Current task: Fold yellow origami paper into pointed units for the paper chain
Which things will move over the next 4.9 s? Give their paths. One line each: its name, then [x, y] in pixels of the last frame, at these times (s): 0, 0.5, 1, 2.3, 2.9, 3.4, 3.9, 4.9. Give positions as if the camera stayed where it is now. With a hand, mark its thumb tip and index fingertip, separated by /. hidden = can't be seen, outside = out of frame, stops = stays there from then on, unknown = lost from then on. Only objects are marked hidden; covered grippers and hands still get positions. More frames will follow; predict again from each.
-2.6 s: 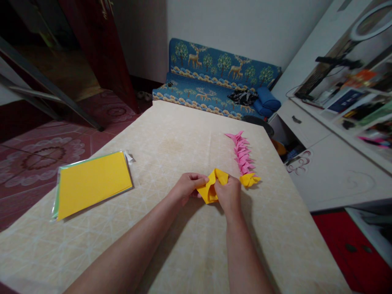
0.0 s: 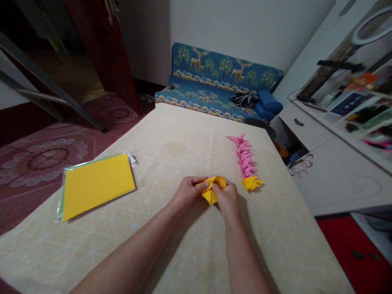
yellow origami paper: [213, 189] [213, 188] [211, 188] [210, 190] [209, 191] [209, 192] [212, 195] [212, 197]
left hand: [213, 183]/[215, 180] [212, 182]/[214, 179] [208, 180]/[209, 181] [208, 180]/[207, 183] [207, 179]/[207, 182] [208, 178]/[207, 182] [211, 183]/[209, 187] [211, 184]/[208, 189]
right hand: [213, 185]/[210, 178] [214, 181]/[210, 176] [213, 179]/[209, 182] [217, 179]/[218, 188] [212, 180]/[212, 176] [217, 179]/[215, 180] [225, 178]/[222, 185] [220, 179]/[220, 184]

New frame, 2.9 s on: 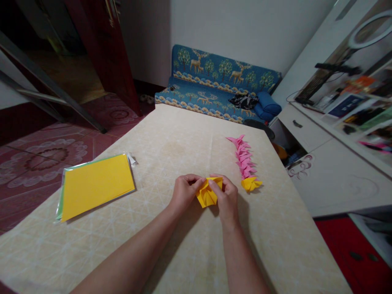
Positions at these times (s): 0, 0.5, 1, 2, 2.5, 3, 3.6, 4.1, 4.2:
right hand: [211, 181]/[212, 177] [216, 180]/[214, 181] [225, 178]/[222, 186] [220, 179]/[220, 185] [223, 177]/[219, 185] [207, 185]/[207, 180] [206, 186]/[206, 185] [207, 186]/[207, 182] [209, 185]/[210, 180]

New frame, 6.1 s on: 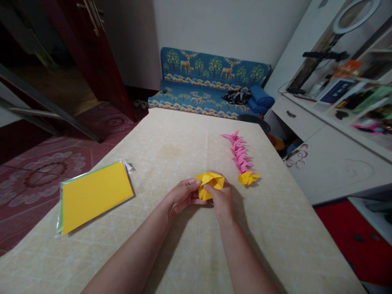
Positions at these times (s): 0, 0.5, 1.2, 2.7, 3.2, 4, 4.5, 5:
left hand: [203, 183]/[208, 182] [203, 184]/[208, 182] [202, 186]/[208, 179] [206, 181]/[206, 176] [205, 181]/[205, 175] [205, 182]/[206, 177] stops
right hand: [207, 185]/[210, 173] [204, 186]/[208, 171] [204, 189]/[206, 170] [206, 182]/[205, 176] [205, 182]/[204, 177] [206, 185]/[204, 178] [205, 183]/[204, 180] [206, 184]/[204, 182]

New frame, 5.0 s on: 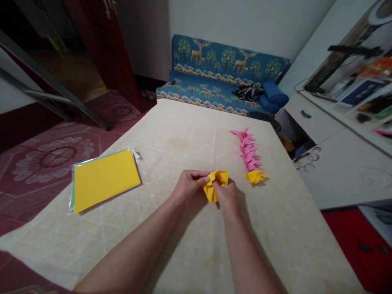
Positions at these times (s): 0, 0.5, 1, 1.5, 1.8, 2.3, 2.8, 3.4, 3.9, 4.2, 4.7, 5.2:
yellow origami paper: [214, 185] [215, 185] [214, 186] [211, 187] [210, 186] [209, 173] [207, 167] [205, 166] [205, 166] [205, 166] [210, 170] [209, 171]
left hand: [214, 178]/[214, 174] [214, 179]/[214, 175] [213, 178]/[214, 176] [211, 176]/[211, 176] [206, 173]/[207, 174] [202, 169]/[199, 169] [202, 169]/[197, 169] [202, 169]/[202, 165] [202, 168]/[203, 165] [202, 168]/[203, 164] [208, 171]/[204, 169] [206, 170]/[206, 166]
right hand: [212, 179]/[210, 177] [212, 179]/[212, 176] [210, 179]/[211, 175] [209, 184]/[208, 172] [212, 177]/[212, 173] [230, 172]/[232, 166] [210, 176]/[209, 172] [212, 175]/[212, 176] [213, 174]/[219, 175] [215, 175]/[224, 173] [211, 176]/[213, 177] [210, 176]/[211, 178]

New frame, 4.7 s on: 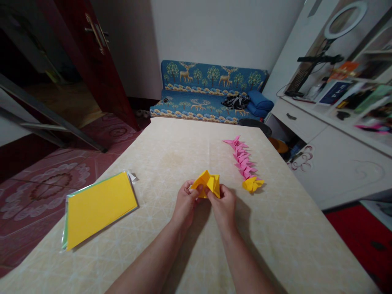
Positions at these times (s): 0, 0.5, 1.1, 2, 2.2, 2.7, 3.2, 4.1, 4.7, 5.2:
yellow origami paper: [206, 184] [205, 185] [203, 187] [213, 207] [213, 206] [212, 208] [207, 191] [205, 193] [205, 193] [202, 191]
left hand: [204, 186]/[200, 183] [201, 184]/[202, 180] [201, 185]/[202, 183] [214, 201]/[215, 203] [214, 201]/[215, 203] [213, 201]/[213, 204] [202, 185]/[203, 183] [203, 187]/[205, 186] [200, 185]/[200, 182] [205, 190]/[198, 181]
right hand: [208, 190]/[210, 190] [207, 190]/[208, 192] [209, 186]/[209, 194] [217, 189]/[214, 192] [219, 186]/[215, 190] [213, 190]/[214, 192] [229, 179]/[222, 186] [214, 186]/[213, 188] [213, 189]/[213, 184] [215, 192]/[212, 190]

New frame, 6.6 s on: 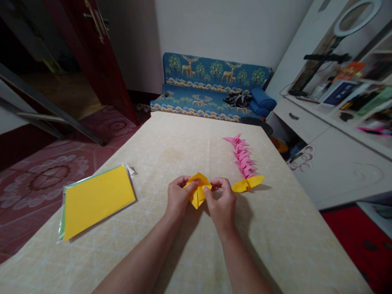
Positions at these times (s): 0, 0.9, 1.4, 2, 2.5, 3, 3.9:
right hand: [208, 187]/[212, 184] [207, 185]/[207, 188] [206, 190]/[205, 186] [203, 188]/[204, 188] [202, 189]/[202, 187] stops

